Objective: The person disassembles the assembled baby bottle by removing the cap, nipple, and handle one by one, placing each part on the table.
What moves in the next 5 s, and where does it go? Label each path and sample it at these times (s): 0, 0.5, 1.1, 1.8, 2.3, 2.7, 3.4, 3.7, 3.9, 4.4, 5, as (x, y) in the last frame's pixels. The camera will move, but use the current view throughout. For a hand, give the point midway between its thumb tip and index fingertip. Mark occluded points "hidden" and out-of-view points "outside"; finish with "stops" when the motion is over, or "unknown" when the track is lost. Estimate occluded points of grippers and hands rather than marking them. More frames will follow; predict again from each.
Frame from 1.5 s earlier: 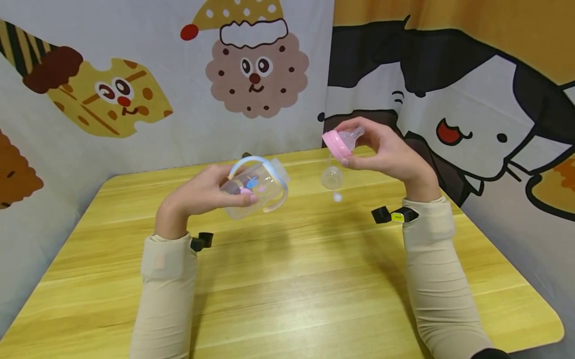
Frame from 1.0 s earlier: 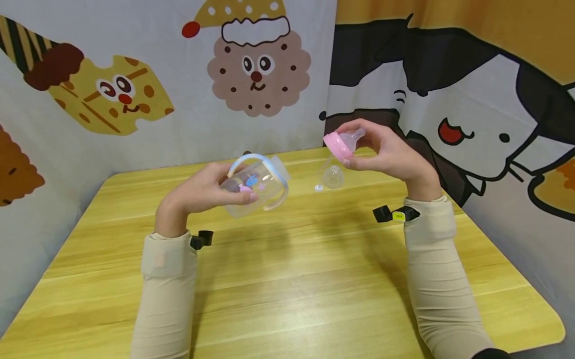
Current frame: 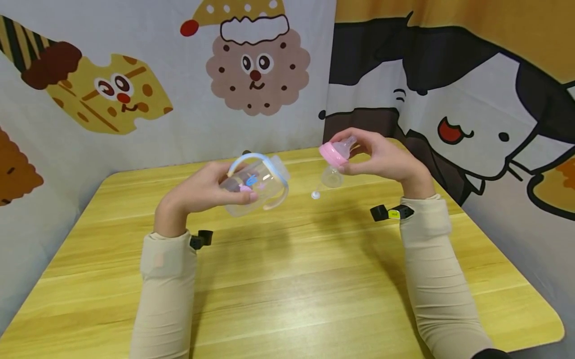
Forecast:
pink nipple ring with straw: (336, 153) (336, 155) (333, 158) (333, 161) (333, 164) (332, 168) (331, 172) (332, 173) (331, 174) (329, 175) (326, 175)
blue and white bottle handle: (272, 168) (272, 168) (274, 169) (275, 170) (274, 169) (274, 169) (274, 167) (273, 168) (273, 167) (268, 159) (269, 155)
right hand: (339, 157) (338, 159) (336, 161) (336, 164) (334, 168) (334, 171) (334, 175) (334, 176) (333, 177) (331, 178) (328, 178)

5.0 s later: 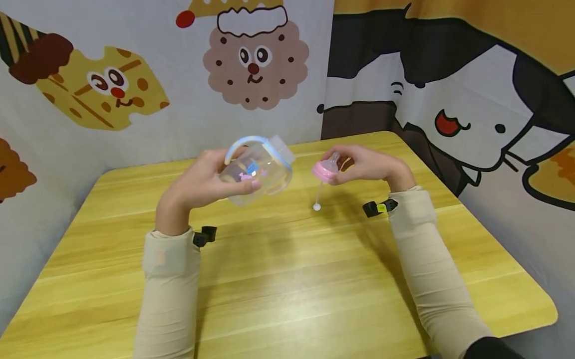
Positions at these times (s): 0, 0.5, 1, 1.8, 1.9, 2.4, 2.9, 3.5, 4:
clear baby bottle body: (255, 171) (249, 178) (244, 191) (235, 196) (235, 196) (232, 196) (230, 194) (227, 193) (226, 192)
pink nipple ring with straw: (327, 170) (327, 163) (327, 160) (317, 157) (316, 157) (310, 160) (307, 161) (305, 164) (304, 165)
blue and white bottle handle: (271, 150) (264, 160) (259, 172) (251, 179) (250, 178) (248, 179) (245, 177) (243, 175) (240, 174)
left hand: (257, 178) (250, 185) (246, 199) (238, 203) (237, 203) (235, 203) (232, 200) stops
right hand: (328, 172) (328, 166) (328, 162) (319, 160) (318, 160) (311, 161) (308, 162) stops

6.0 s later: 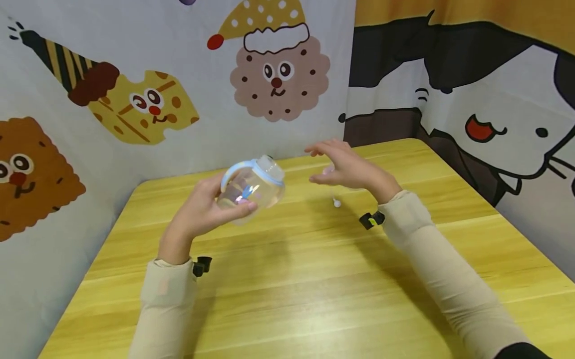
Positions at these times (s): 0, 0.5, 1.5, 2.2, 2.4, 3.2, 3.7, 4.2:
blue and white bottle handle: (261, 173) (262, 169) (260, 166) (265, 157) (269, 152) (278, 139) (282, 130) (285, 129)
right hand: (308, 166) (297, 175) (274, 196) (282, 188) (286, 183) (294, 170) (300, 164) (304, 157)

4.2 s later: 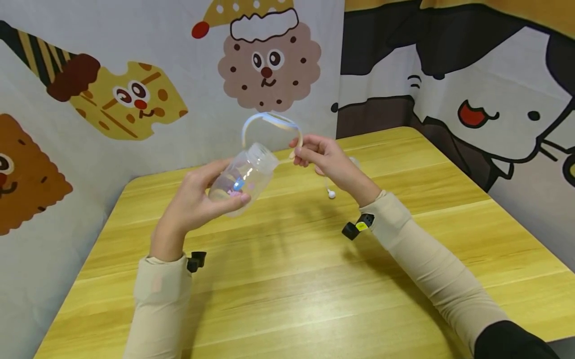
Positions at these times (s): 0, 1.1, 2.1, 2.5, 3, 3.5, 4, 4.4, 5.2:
blue and white bottle handle: (275, 120) (283, 127) (289, 137) (290, 142) (291, 144) (292, 147) (294, 153) (294, 159) (295, 165)
right hand: (295, 149) (303, 150) (308, 158) (310, 162) (309, 163) (310, 165) (313, 168) (314, 172) (314, 176)

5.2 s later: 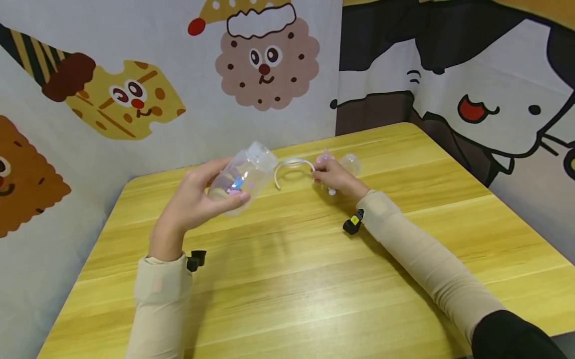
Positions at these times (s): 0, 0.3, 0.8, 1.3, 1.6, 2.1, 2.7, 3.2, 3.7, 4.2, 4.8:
clear baby bottle body: (243, 177) (246, 177) (250, 180) (255, 181) (254, 180) (247, 176) (239, 174) (231, 176) (221, 173) (217, 174) (223, 176)
left hand: (245, 182) (247, 183) (253, 184) (258, 184) (256, 184) (251, 180) (241, 176) (233, 178) (223, 174) stops

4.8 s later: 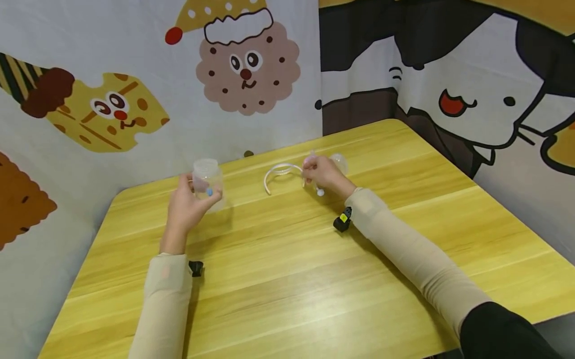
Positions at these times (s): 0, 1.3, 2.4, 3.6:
left hand: (208, 181) (214, 184) (218, 189) (209, 195)
right hand: (304, 172) (304, 166) (301, 158) (295, 144)

